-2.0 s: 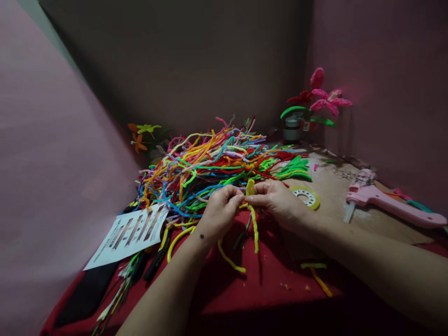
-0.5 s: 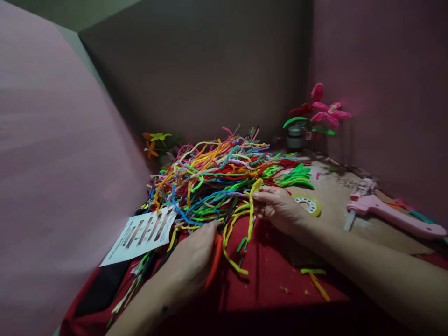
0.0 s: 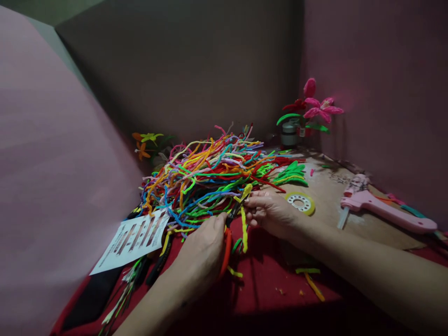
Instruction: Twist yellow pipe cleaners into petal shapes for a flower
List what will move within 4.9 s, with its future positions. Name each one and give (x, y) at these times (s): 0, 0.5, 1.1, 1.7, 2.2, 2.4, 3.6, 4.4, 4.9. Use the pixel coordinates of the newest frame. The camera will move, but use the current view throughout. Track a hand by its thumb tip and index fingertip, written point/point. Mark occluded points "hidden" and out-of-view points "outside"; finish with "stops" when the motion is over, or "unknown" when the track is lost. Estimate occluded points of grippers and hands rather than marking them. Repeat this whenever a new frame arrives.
red and yellow scissors: (227, 241) (226, 248) (213, 250) (200, 256) hidden hidden hidden hidden hidden
yellow pipe cleaner petal: (244, 199) (242, 203) (243, 207) (239, 207) (239, 207) (238, 208) (228, 180) (296, 189) (296, 189)
left hand: (226, 239)/(233, 219) (231, 247)/(229, 236) (203, 250)/(210, 244) (206, 235)/(206, 232) (241, 208)/(242, 208) (239, 209)/(241, 209) (239, 195)/(236, 203) (258, 175)/(256, 179) (235, 209)/(235, 210)
right hand: (243, 204)/(247, 204) (240, 212)/(244, 212) (237, 213)/(241, 214) (237, 215)/(240, 215) (239, 219)/(245, 222) (237, 219)/(247, 225) (244, 193)/(246, 203) (234, 263)/(249, 265) (239, 285)/(255, 282)

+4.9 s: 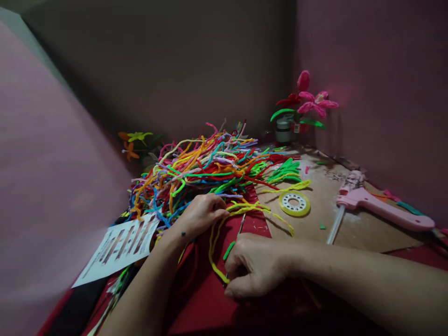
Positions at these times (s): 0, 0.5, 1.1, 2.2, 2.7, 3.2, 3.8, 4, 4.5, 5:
long yellow pipe cleaner: (211, 250) (214, 245) (225, 203) (226, 191) (223, 199) (223, 202) (227, 194) (231, 191) (220, 200) (229, 198)
left hand: (227, 211)/(227, 213) (229, 209)/(228, 213) (211, 184)/(210, 191) (225, 194)/(230, 187) (223, 192)/(224, 198) (222, 191)/(222, 195) (223, 193)/(227, 189) (222, 191)/(225, 185) (226, 192)/(230, 191) (231, 199)/(232, 203)
right hand: (230, 296)/(247, 292) (229, 295)/(243, 288) (223, 216)/(217, 214) (234, 194)/(234, 209) (227, 204)/(227, 224) (230, 203)/(229, 219) (228, 201)/(232, 216) (231, 196)/(232, 213) (223, 209)/(225, 225) (230, 207)/(226, 219)

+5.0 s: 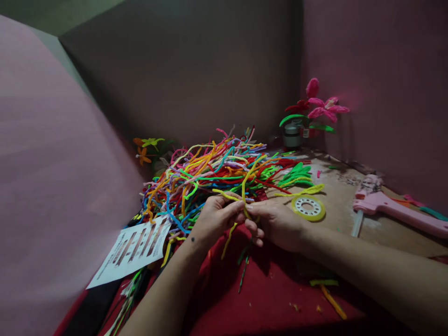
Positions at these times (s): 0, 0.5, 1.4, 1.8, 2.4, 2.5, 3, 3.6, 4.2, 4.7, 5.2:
long yellow pipe cleaner: (244, 200) (241, 199) (237, 198) (245, 200) (240, 201) (239, 201) (238, 200) (239, 201) (237, 202) (238, 200) (235, 195)
right hand: (246, 209)/(242, 220) (246, 211)/(244, 217) (246, 214)/(244, 214) (245, 214)/(249, 215) (245, 218)/(247, 220) (245, 219)/(248, 222) (245, 227)/(245, 228) (247, 219)/(251, 221) (245, 223)/(253, 229) (245, 218)/(248, 223) (245, 210)/(248, 215)

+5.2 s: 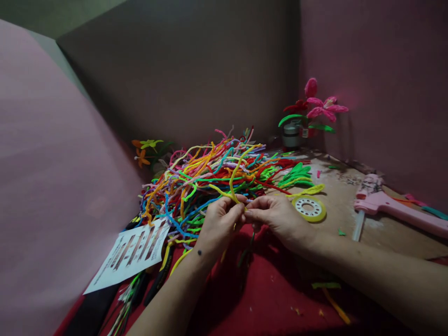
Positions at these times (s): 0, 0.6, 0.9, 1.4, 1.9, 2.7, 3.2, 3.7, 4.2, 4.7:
long yellow pipe cleaner: (234, 197) (234, 197) (232, 200) (229, 203) (234, 195) (233, 201) (249, 186) (250, 186) (256, 193) (254, 194)
left hand: (247, 203)/(248, 202) (242, 205)/(241, 198) (231, 196)/(230, 192) (221, 190)/(219, 185) (231, 192)/(234, 188) (234, 192)/(231, 193) (254, 208)/(257, 212) (255, 207)/(260, 216) (258, 214)/(256, 226) (259, 216)/(253, 228)
right hand: (244, 213)/(247, 218) (243, 214)/(244, 218) (244, 221)/(248, 225) (242, 221)/(247, 223) (245, 213)/(250, 214) (245, 223)/(250, 226) (250, 202)/(253, 204) (250, 206)/(250, 205) (253, 194)/(257, 198) (249, 199)/(256, 204)

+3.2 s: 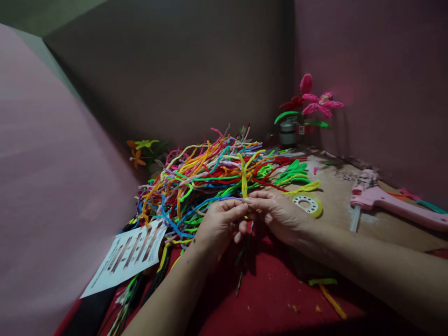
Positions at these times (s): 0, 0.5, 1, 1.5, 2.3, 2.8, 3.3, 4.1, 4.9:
long yellow pipe cleaner: (244, 185) (246, 185) (252, 192) (250, 193) (249, 193) (245, 195) stops
left hand: (250, 207)/(253, 211) (251, 206)/(256, 214) (254, 212)/(252, 225) (255, 215)/(250, 227) (255, 212)/(249, 215) (248, 205)/(247, 204) (242, 202)/(239, 203) (238, 207)/(243, 191) (227, 199)/(225, 196)
right hand: (245, 201)/(249, 203) (245, 205)/(246, 204) (249, 193)/(253, 197) (245, 198)/(252, 202) (244, 195)/(250, 197) (243, 202)/(248, 204) (242, 210)/(245, 209) (245, 211)/(248, 212) (247, 206)/(250, 208)

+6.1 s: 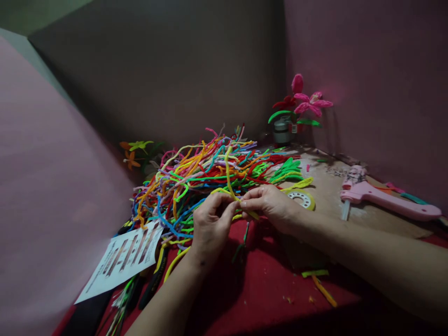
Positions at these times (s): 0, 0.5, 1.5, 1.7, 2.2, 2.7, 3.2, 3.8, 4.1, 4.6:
long yellow pipe cleaner: (234, 197) (234, 197) (235, 193) (230, 195) (233, 191) (233, 198) (225, 213) (233, 198) (235, 198) (245, 192)
left hand: (237, 203)/(237, 206) (220, 194)/(213, 183) (221, 212)/(234, 203) (211, 204)/(219, 197) (235, 201)/(237, 207) (236, 206)/(230, 212) (220, 203)/(225, 196) (240, 204)/(228, 214) (236, 194)/(230, 206) (231, 196)/(235, 202)
right hand: (239, 206)/(242, 211) (239, 206)/(242, 209) (242, 204)/(246, 207) (241, 207)/(245, 209) (237, 204)/(242, 207) (244, 205)/(244, 213) (233, 203)/(233, 212) (244, 210)/(243, 221) (238, 204)/(243, 215) (244, 206)/(240, 207)

